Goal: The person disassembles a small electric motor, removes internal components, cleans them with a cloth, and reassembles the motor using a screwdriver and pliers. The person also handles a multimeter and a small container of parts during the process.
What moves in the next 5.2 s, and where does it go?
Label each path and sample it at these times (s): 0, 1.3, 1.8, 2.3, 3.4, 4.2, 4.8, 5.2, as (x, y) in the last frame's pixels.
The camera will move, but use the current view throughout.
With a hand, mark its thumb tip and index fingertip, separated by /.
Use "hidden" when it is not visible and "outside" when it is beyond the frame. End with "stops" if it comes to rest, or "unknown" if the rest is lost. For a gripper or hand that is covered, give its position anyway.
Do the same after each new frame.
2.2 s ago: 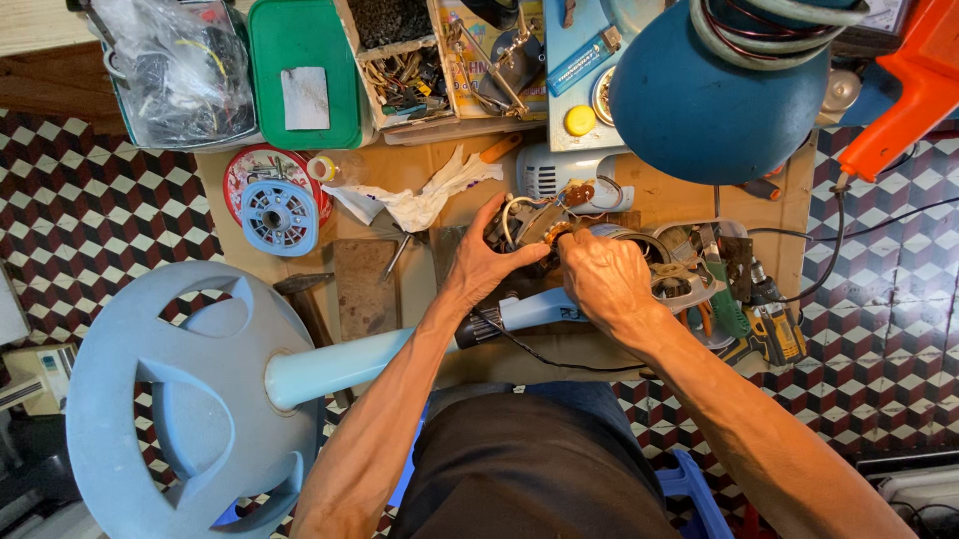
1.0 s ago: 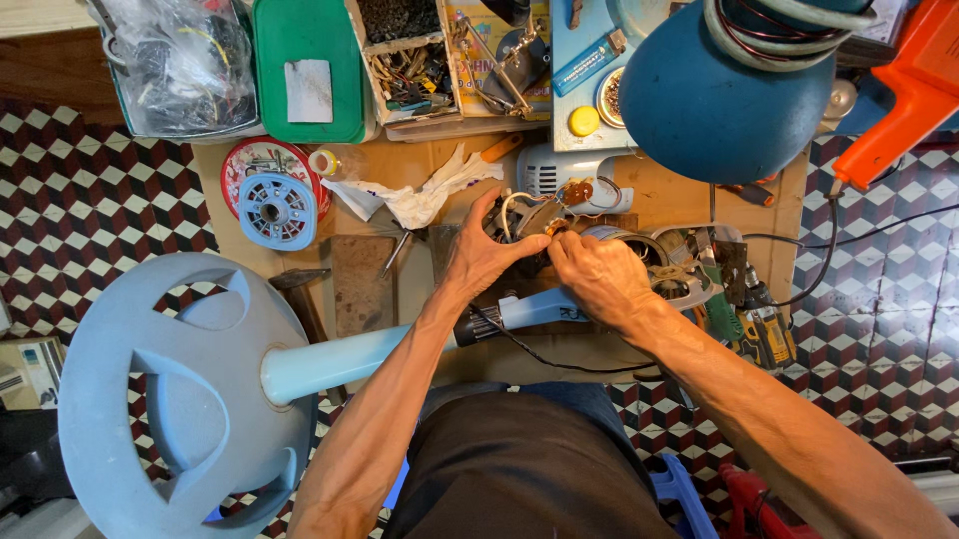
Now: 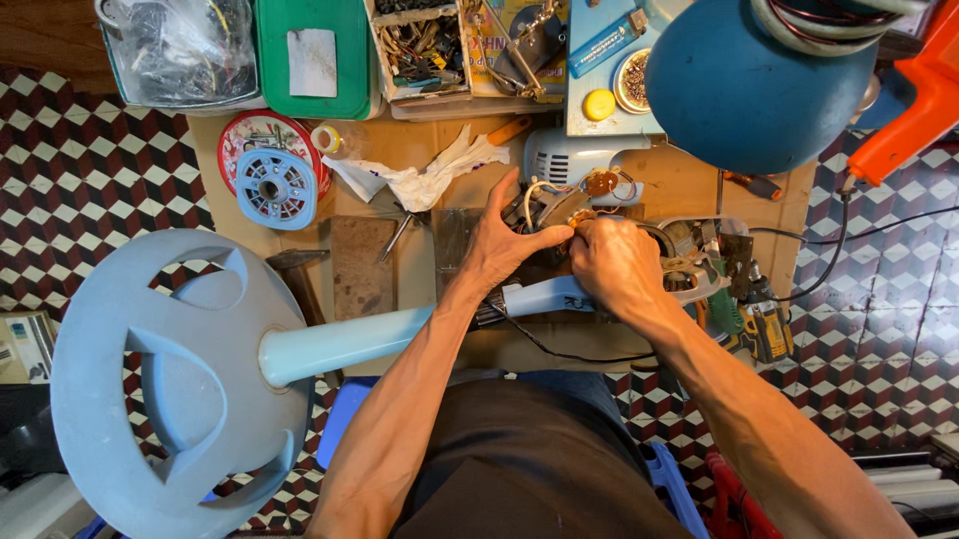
fan motor stator with wires: (551, 211) (538, 225) (567, 224) stops
metal tweezers: hidden (664, 296) (747, 362) (782, 368) (766, 316) (738, 292) (781, 340) (779, 370)
small white tissue wad: hidden (638, 262) (737, 328) (777, 332) (753, 286) (728, 269) (767, 307) (760, 333)
light blue fan stand: (316, 349) (316, 349) (330, 373) (374, 393) (379, 375) (379, 388) (381, 406) (388, 406)
left hand: (562, 240)/(512, 171) (557, 254)/(502, 185) (646, 336)/(634, 276) (729, 320)/(691, 253) (730, 266)/(691, 228) (733, 249)/(680, 258) (708, 263)/(701, 232) (735, 340)/(740, 316)
right hand: (577, 242)/(580, 245) (673, 322)/(681, 304) (750, 395)/(755, 379) (787, 395)/(786, 378) (781, 337)/(772, 327) (750, 312)/(740, 315) (786, 366)/(792, 356) (785, 393)/(796, 381)

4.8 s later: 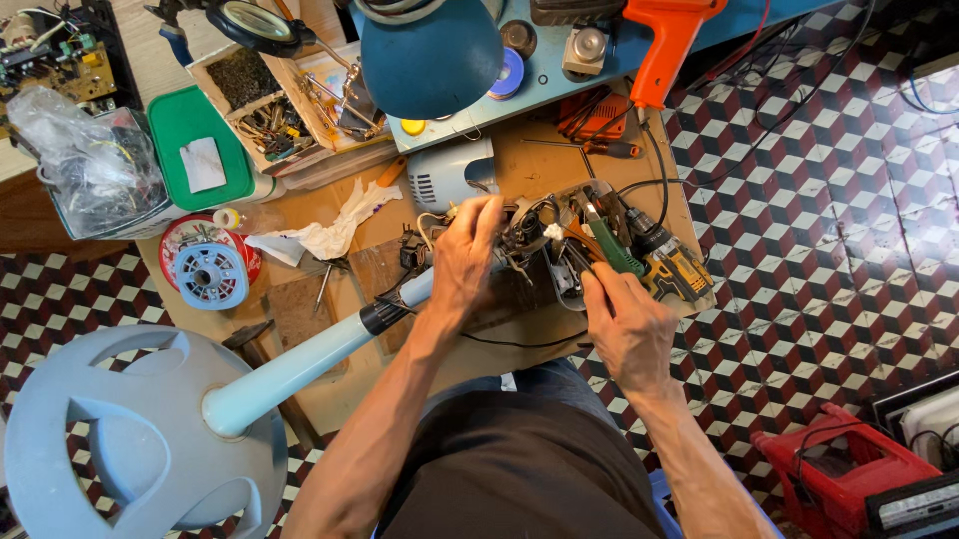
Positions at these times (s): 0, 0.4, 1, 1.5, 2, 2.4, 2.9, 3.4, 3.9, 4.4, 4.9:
metal tweezers: (577, 256) (563, 274) (564, 292) (573, 264) (570, 254) (567, 262) (571, 271) (579, 281) (560, 263) (547, 269) (552, 289)
small white tissue wad: (553, 232) (537, 249) (529, 269) (542, 269) (533, 276) (542, 285) (545, 281) (547, 286) (532, 277) (534, 277) (508, 246)
left hand: (498, 213)/(501, 195) (511, 258)/(531, 245) (509, 265)/(523, 265) (519, 274)/(531, 264) (502, 270)/(524, 268) (534, 301)/(534, 281) (514, 277)/(532, 277) (516, 284)/(533, 284) (500, 271)/(517, 269) (520, 278)/(518, 269) (491, 254)/(504, 245)
right hand: (588, 277)/(593, 267) (574, 293)/(579, 280) (580, 311)/(585, 292) (546, 284)/(544, 282) (555, 282)/(551, 281) (559, 290)/(556, 293) (566, 282)/(563, 288) (564, 305)/(557, 267) (547, 293)/(554, 298) (532, 291)/(535, 292) (560, 280)/(540, 277)

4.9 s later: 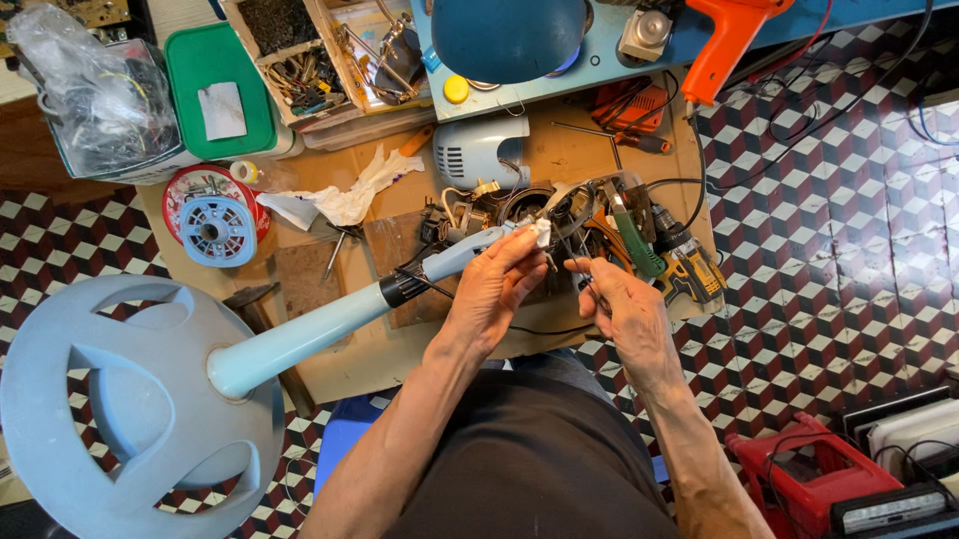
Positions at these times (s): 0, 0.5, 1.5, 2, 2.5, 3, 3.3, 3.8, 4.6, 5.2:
metal tweezers: (586, 279) (564, 265) (598, 252) (578, 218) (576, 217) (571, 221) (578, 218) (571, 218) (607, 288) (506, 312)
small white tissue wad: (541, 232) (540, 229) (580, 226) (560, 203) hidden hidden hidden hidden (587, 232) (477, 267)
left hand: (525, 238)/(536, 231) (522, 239)/(533, 232) (532, 230)/(524, 198) (555, 219)/(550, 172) (552, 216)/(553, 176) (552, 218)/(553, 181) (554, 221)/(554, 188) (555, 218)/(550, 184) (513, 255)/(516, 206) (459, 290)/(469, 257)
right hand: (597, 269)/(573, 266) (567, 286)/(571, 267) (604, 266)/(603, 265) (595, 237)/(597, 237) (588, 228)/(594, 233) (578, 226)/(578, 236) (581, 228)/(596, 211) (578, 223)/(587, 236) (610, 270)/(588, 278) (494, 310)/(483, 320)

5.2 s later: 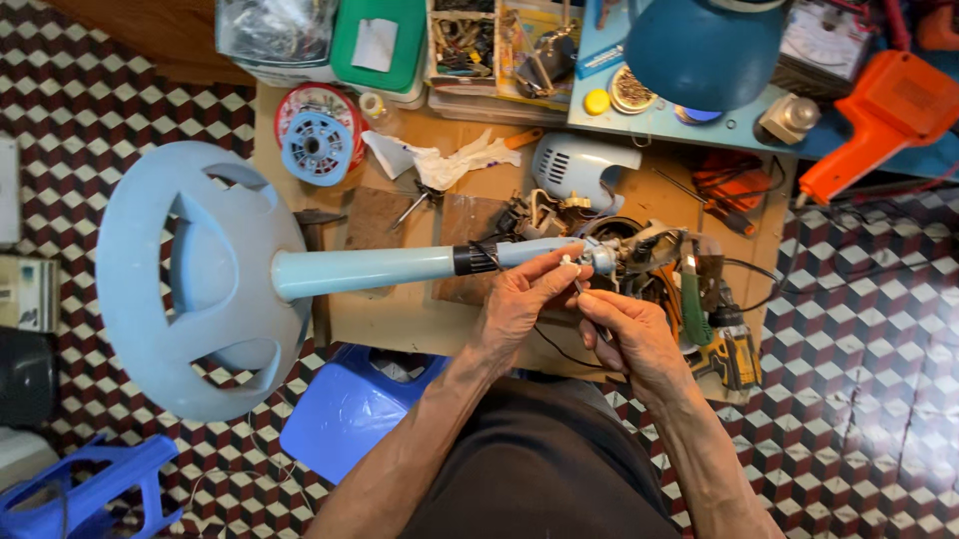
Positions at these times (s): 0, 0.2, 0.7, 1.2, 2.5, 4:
metal tweezers: (593, 307) (520, 304) (566, 328) (565, 308) (543, 292) hidden
small white tissue wad: (574, 260) hidden hidden hidden (478, 211) (478, 211)
motor rotor with steel shaft: (426, 193) (426, 193) (426, 193) (426, 193) (426, 193) (477, 202)
left hand: (568, 269)/(580, 247) (467, 246)/(476, 238) (467, 196)/(469, 197) (500, 180)/(493, 196) (408, 225)/(402, 217) (384, 230)/(409, 241)
right hand: (588, 299)/(570, 306) (537, 315)/(523, 330) (564, 341)/(557, 343) (564, 315)/(572, 305) (552, 333)/(565, 316) (466, 209)/(464, 186)

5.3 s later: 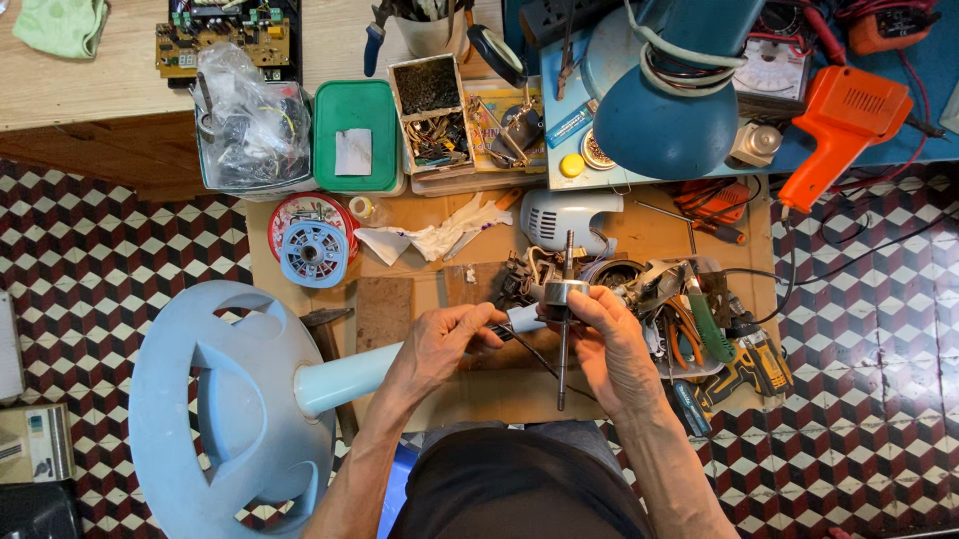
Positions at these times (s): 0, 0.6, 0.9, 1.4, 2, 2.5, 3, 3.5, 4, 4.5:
metal tweezers: (502, 328) (448, 252) (458, 241) stops
motor rotor with steel shaft: (565, 301) (608, 360) (617, 370) (648, 367) (637, 337) (628, 285) (567, 290) (592, 310) (579, 309) (579, 311)
left hand: (488, 311)/(503, 318) (437, 296)/(437, 262) (504, 290)/(477, 259) (562, 291)/(514, 239) (520, 239)/(522, 232) (648, 292)/(652, 289) (599, 283)/(606, 281) (627, 297)/(629, 294) (611, 293)/(615, 294) (612, 298)/(615, 298)
right hand: (579, 298)/(569, 290) (616, 363)/(611, 354) (629, 376)/(621, 365) (664, 367)/(653, 359) (651, 337)/(644, 327) (637, 297)/(666, 277) (733, 184)/(736, 173) (710, 173)/(717, 148) (711, 177)/(720, 151) (708, 175)/(715, 145)

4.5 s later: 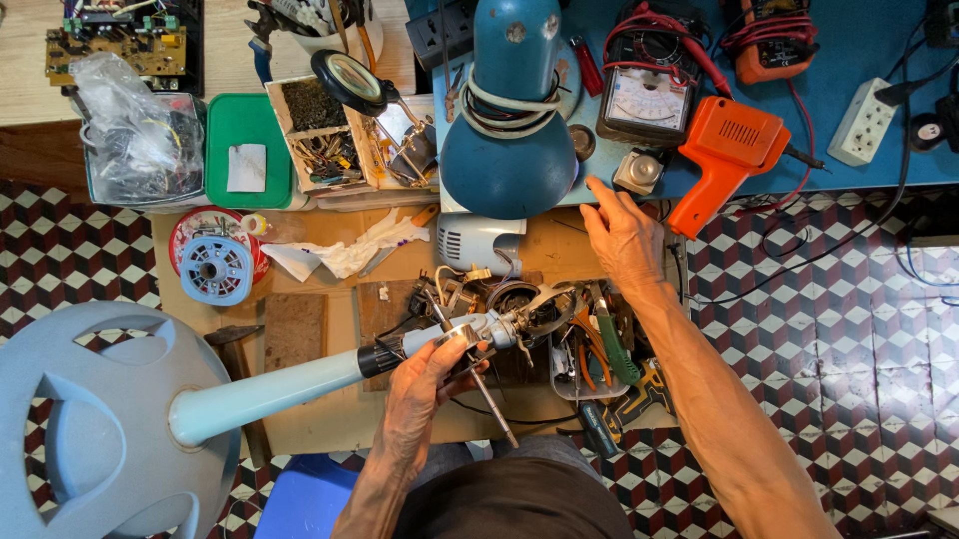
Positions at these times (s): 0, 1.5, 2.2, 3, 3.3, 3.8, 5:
motor rotor with steel shaft: (460, 344) (449, 356) (434, 347) (427, 340) (429, 335) (425, 331) (428, 324)
small thin washer: (589, 181) (545, 263) (498, 287) (486, 296) (489, 299) (484, 303) (464, 308)
left hand: (453, 344)/(474, 338) (441, 353)/(469, 349) (447, 361)/(435, 324) (446, 360)/(429, 310) (443, 358)/(428, 304) (433, 353)/(419, 293) (448, 348)/(423, 300)
right hand: (585, 209)/(590, 179) (555, 268)/(550, 255) (508, 292)/(506, 284) (495, 299)/(489, 291) (498, 301)/(487, 295) (493, 306)/(485, 299) (472, 312)/(463, 301)

